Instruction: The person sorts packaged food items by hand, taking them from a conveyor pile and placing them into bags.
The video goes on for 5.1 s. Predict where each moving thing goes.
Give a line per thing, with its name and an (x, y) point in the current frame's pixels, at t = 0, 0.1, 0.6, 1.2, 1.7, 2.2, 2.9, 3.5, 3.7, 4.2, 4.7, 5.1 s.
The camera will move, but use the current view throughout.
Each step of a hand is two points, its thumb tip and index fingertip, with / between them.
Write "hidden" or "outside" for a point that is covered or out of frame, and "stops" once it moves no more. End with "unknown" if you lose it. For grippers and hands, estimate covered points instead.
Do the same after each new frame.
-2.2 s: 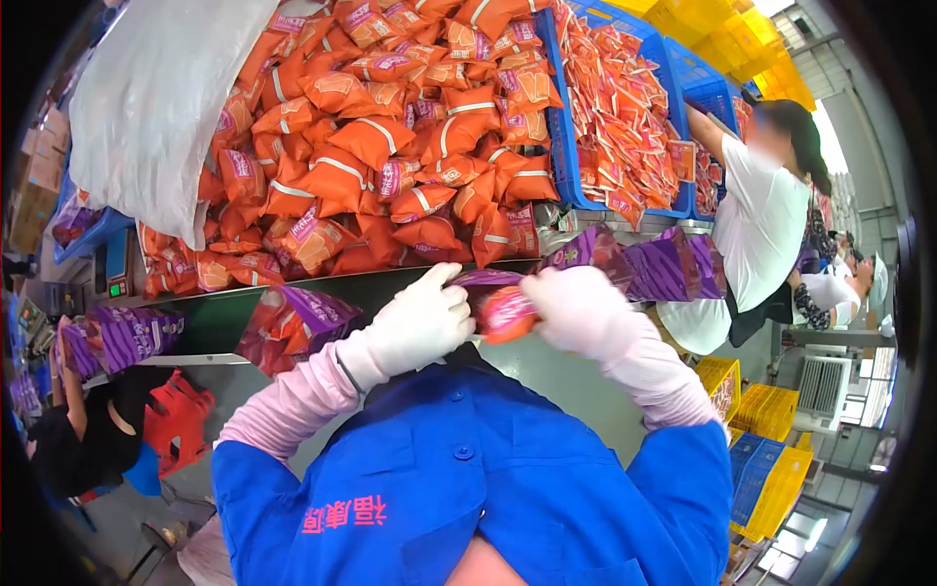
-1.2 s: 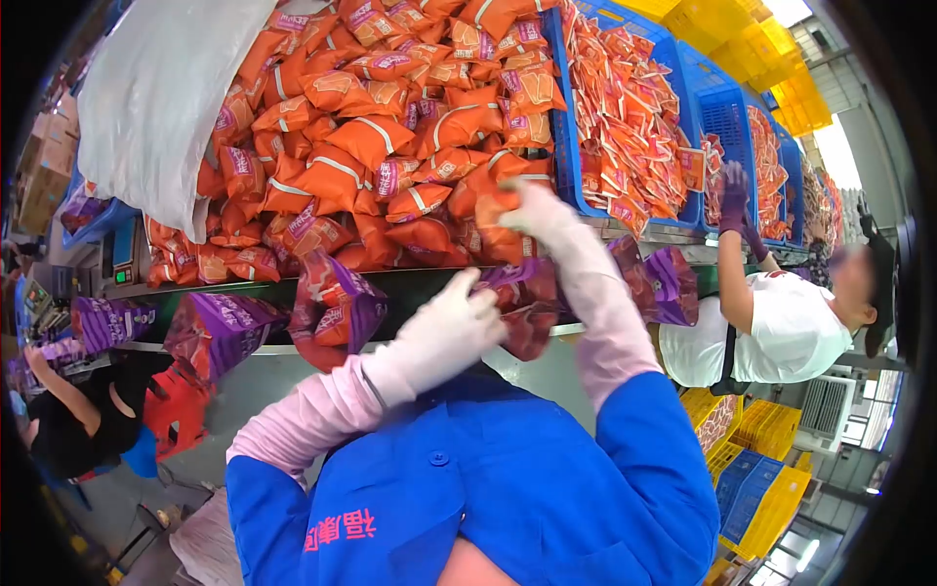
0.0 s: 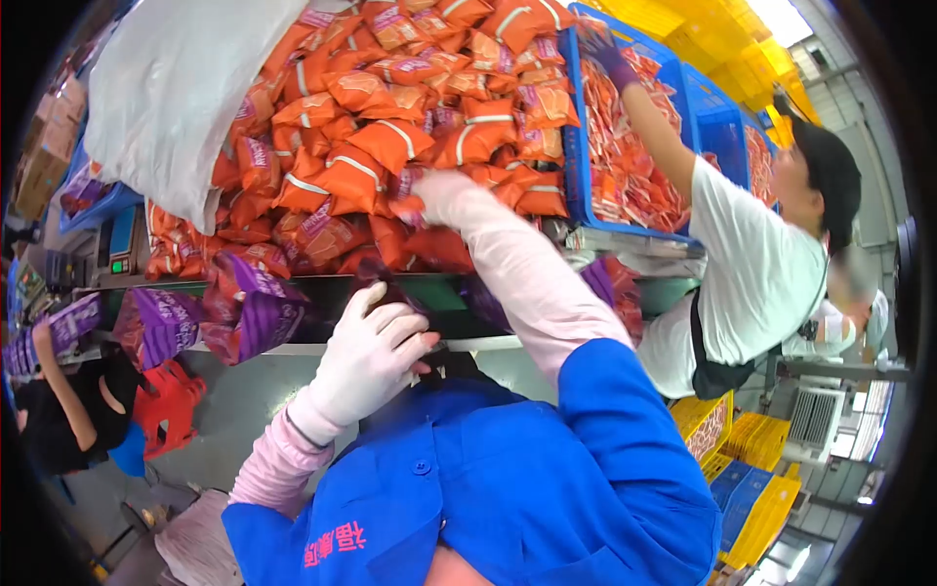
purple snack bag: (387, 297) (360, 305) (360, 305) (360, 305) (360, 305) (360, 305) (360, 305) hidden hidden hidden hidden hidden
purple snack bag: (488, 300) (488, 300) (486, 300) (399, 310) (330, 318) (330, 318) (330, 318) hidden hidden hidden hidden hidden
purple snack bag: (612, 293) (612, 293) (612, 293) (612, 293) (439, 333) (402, 320) (299, 297) (299, 297) hidden hidden hidden hidden
orange snack packet: (407, 195) (402, 162) (490, 320) (408, 309) (333, 318) (333, 318) hidden hidden hidden hidden hidden hidden
orange snack packet: hidden hidden (444, 236) (430, 233) (478, 309) hidden hidden hidden hidden hidden hidden hidden
bunch of orange snack packets: hidden hidden hidden hidden hidden (480, 61) (480, 61) (480, 61) (480, 61) (475, 70) (439, 131) (429, 164)
left hand: (413, 369)/(426, 342) (453, 362)/(486, 328) (460, 334)/(456, 331) (405, 365)/(414, 335) (423, 345)/(422, 337) (392, 368)/(392, 363) (287, 266)/(273, 215) (409, 162)/(406, 119) (431, 84)/(423, 77) (443, 11)/outside (417, 116)/(435, 80) (429, 229)/(444, 184)
right hand: (427, 221)/(421, 196) (425, 186)/(422, 151) (523, 325)/(518, 312) (443, 257)/(432, 216) (496, 336)/(473, 291) (397, 337)/(392, 325) (441, 210)/(442, 193) (484, 236)/(492, 227) (548, 71)/(548, 62) (489, 13)/(494, 14) (470, 126)/(479, 76) (479, 142)/(499, 120)

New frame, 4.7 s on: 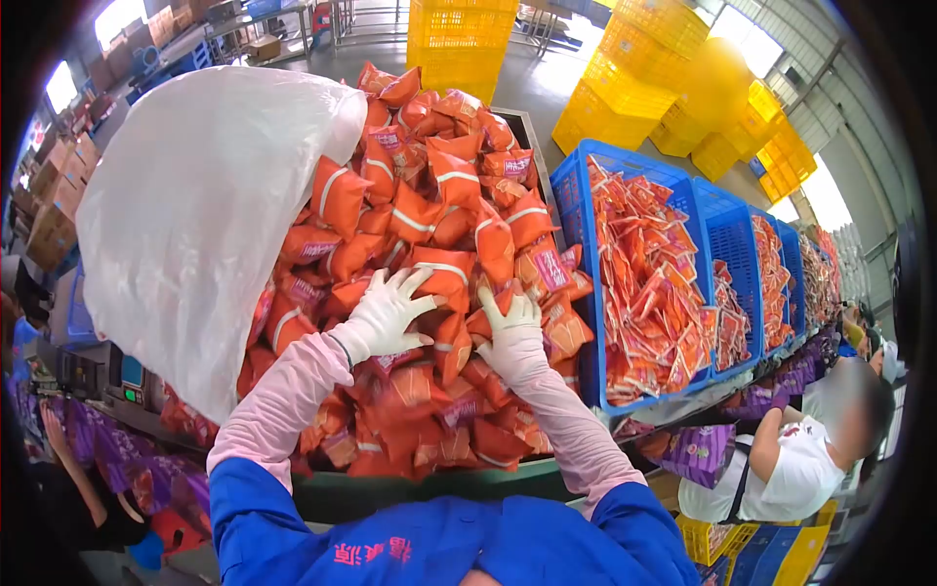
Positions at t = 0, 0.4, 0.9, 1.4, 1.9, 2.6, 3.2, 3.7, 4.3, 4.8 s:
purple snack bag: (693, 453) (693, 453) (693, 453) (630, 493) (550, 535) (467, 558) (198, 474) stops
orange snack packet: hidden (498, 329) (746, 523) (636, 513) (552, 544) hidden hidden hidden hidden hidden
orange snack packet: hidden hidden hidden hidden hidden (576, 492) (571, 541) (555, 542) (537, 542) (716, 520)
bunch of orange snack packets: (447, 315) (439, 361) (449, 386) (449, 386) (449, 386) hidden hidden hidden hidden hidden
left hand: (424, 336)/(440, 291) (443, 450)/(456, 409) (637, 545)/(668, 532) (618, 526)/(617, 527) (517, 572)/(518, 571) (546, 575)/(554, 565) (560, 557)/(565, 519) (549, 557)/(544, 533) (534, 558)/(528, 532) (617, 551)/(648, 529)
right hand: (480, 336)/(488, 282) (490, 351)/(510, 321) (736, 538)/(755, 517) (646, 513)/(647, 505) (563, 542)/(556, 535) (573, 507)/(588, 475) (599, 497)/(594, 468) (637, 420)/(633, 412) (569, 505)/(572, 481) (718, 545)/(732, 497)

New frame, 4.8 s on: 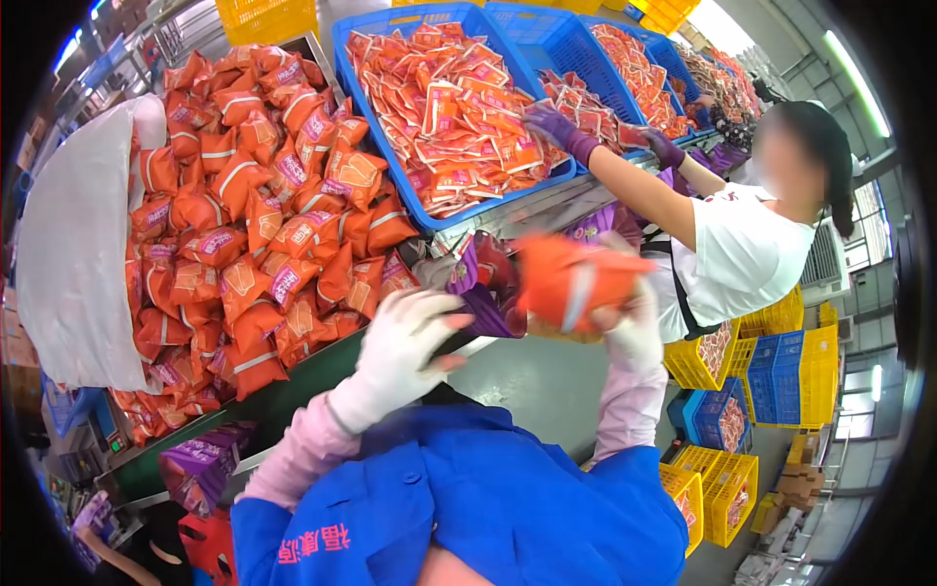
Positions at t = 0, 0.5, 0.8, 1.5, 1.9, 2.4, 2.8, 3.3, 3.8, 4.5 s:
purple snack bag: (488, 286) (403, 332) (364, 367) (315, 370) (237, 392) (243, 382) (226, 409) (185, 433) stops
purple snack bag: (603, 227) (603, 227) (603, 227) (603, 227) (603, 227) (603, 227) (603, 227) (366, 377) (345, 357) (256, 430)
orange snack packet: (575, 283) (434, 338) (386, 373) hidden hidden hidden hidden hidden hidden hidden
orange snack packet: hidden hidden hidden hidden hidden (253, 272) (291, 289) (379, 386) hidden hidden
left hand: (459, 362)/(467, 317) (407, 368)/(407, 368) (370, 408)/(370, 405) (294, 451)/(294, 452) (233, 479)/(232, 477) (246, 486)/(234, 482) (259, 463)/(242, 458) (370, 405)/(375, 383) (359, 390)/(356, 398) (273, 443)/(277, 448)
right hand: (594, 317)/(594, 248) (471, 333)/(458, 317) (397, 375)/(398, 365) (352, 421)/(355, 415) (249, 319)/(217, 295) (266, 289)/(244, 250) (306, 322)/(284, 244) (417, 414)/(359, 361) (263, 376)/(240, 375) (293, 295)/(291, 273)

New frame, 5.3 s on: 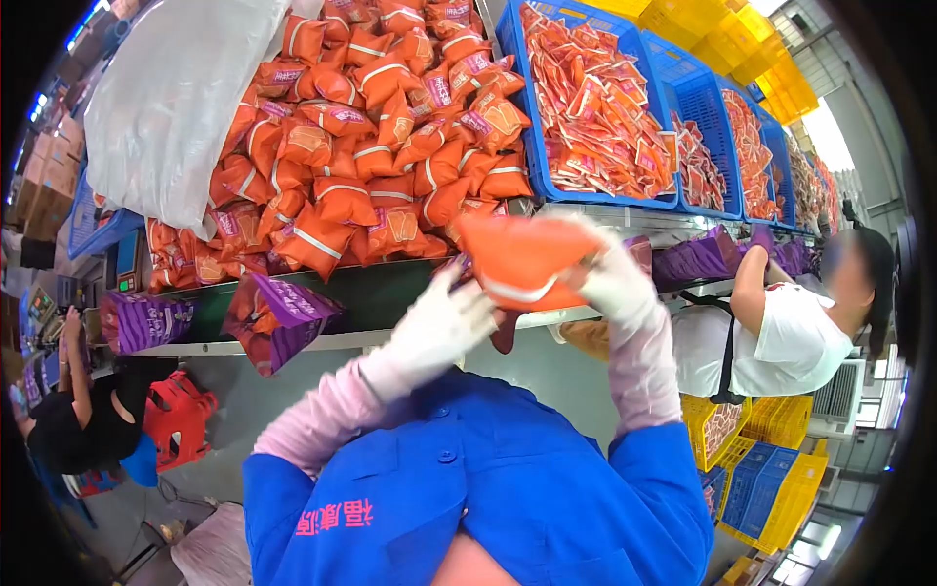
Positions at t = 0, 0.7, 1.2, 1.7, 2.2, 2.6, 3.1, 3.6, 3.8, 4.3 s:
purple snack bag: (495, 312) (411, 312) (331, 316) (221, 316) stops
purple snack bag: hidden (464, 261) (464, 261) (462, 285) (373, 295) (321, 304) (306, 293) stops
purple snack bag: hidden hidden (586, 261) (586, 261) (586, 261) (586, 261) (593, 276) (437, 290) (342, 299) (242, 350)
orange snack packet: (392, 231) (392, 231) (400, 196) (374, 254) (355, 300) hidden hidden hidden hidden hidden
orange snack packet: hidden hidden hidden (346, 205) (346, 205) (393, 199) (596, 286) hidden hidden hidden
left hand: (476, 330)/(494, 311) (358, 344)/(355, 344) (425, 362)/(445, 334) (461, 341)/(459, 337) (339, 356)/(335, 357) (382, 349)/(379, 334) (554, 281)/(544, 282) (445, 322)/(439, 321) (362, 331)/(362, 331) (341, 321)/(331, 310)
right hand: (553, 271)/(536, 219) (375, 281)/(370, 278) (403, 244)/(398, 165) (474, 316)/(478, 314) (332, 227)/(315, 195) (390, 223)/(398, 170) (605, 294)/(586, 273) (445, 288)/(437, 274) (385, 207)/(376, 180) (399, 236)/(396, 208)

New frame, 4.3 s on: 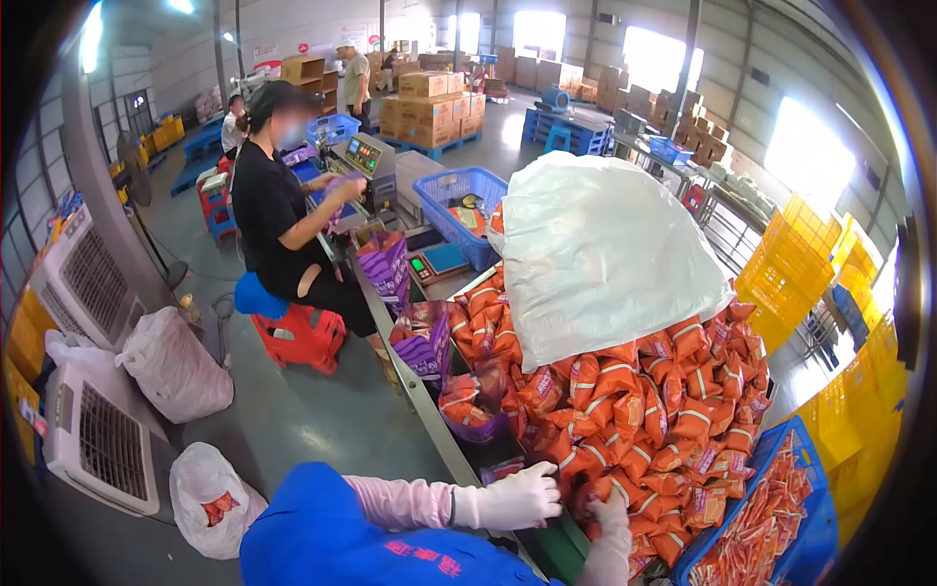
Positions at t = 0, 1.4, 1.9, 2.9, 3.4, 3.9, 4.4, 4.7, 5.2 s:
purple snack bag: (505, 473) (530, 383) (530, 383) (530, 383) (530, 383) (530, 383) hidden hidden hidden
purple snack bag: hidden (625, 556) (611, 522) (532, 400) stops
purple snack bag: hidden outside outside (612, 571) (607, 531) (463, 442) stops
purple snack bag: hidden hidden hidden outside outside outside (581, 572) (558, 560) (510, 488)
orange snack packet: (594, 498) hidden (580, 527) hidden hidden hidden hidden hidden hidden
orange snack packet: hidden (640, 520) (635, 514) (604, 525) (579, 532) hidden hidden hidden hidden
orange snack packet: hidden hidden hidden (629, 538) (616, 538) outside (618, 582) (573, 547) hidden
left hand: (541, 522)/(547, 512) outside (545, 533)/(550, 534) outside (546, 539)/(548, 539) outside outside (536, 556)/(539, 555) (571, 573)/(590, 570)
right hand: (585, 502)/(601, 484) (578, 573)/(582, 565) (623, 511)/(632, 502) (579, 574)/(577, 572) (621, 555)/(632, 523) outside outside/(593, 583) (606, 510)/(601, 498) (651, 506)/(664, 496)

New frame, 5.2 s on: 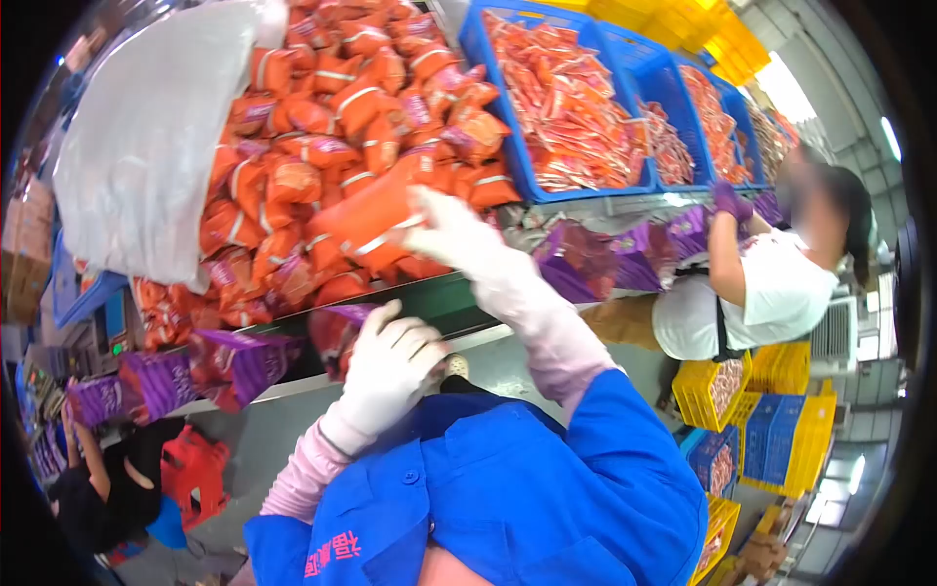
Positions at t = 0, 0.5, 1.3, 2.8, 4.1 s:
purple snack bag: (340, 337) (286, 361) stops
purple snack bag: (575, 261) (545, 276) (397, 318) (264, 346) (264, 346)
purple snack bag: (640, 255) (640, 255) hidden (354, 336) (263, 371)
purple snack bag: hidden hidden hidden (557, 262) (414, 316)
orange snack packet: (373, 220) (531, 295) hidden hidden hidden
orange snack packet: hidden hidden (355, 228) (368, 332) (258, 383)
left hand: (439, 366)/(445, 346) (522, 324)/(519, 324) (402, 356)/(400, 358) (359, 370)/(356, 370) (407, 364)/(401, 364)
right hand: (393, 233)/(404, 197) (563, 298)/(552, 288) (385, 236)/(383, 235) (382, 249)/(350, 234) (414, 356)/(408, 344)

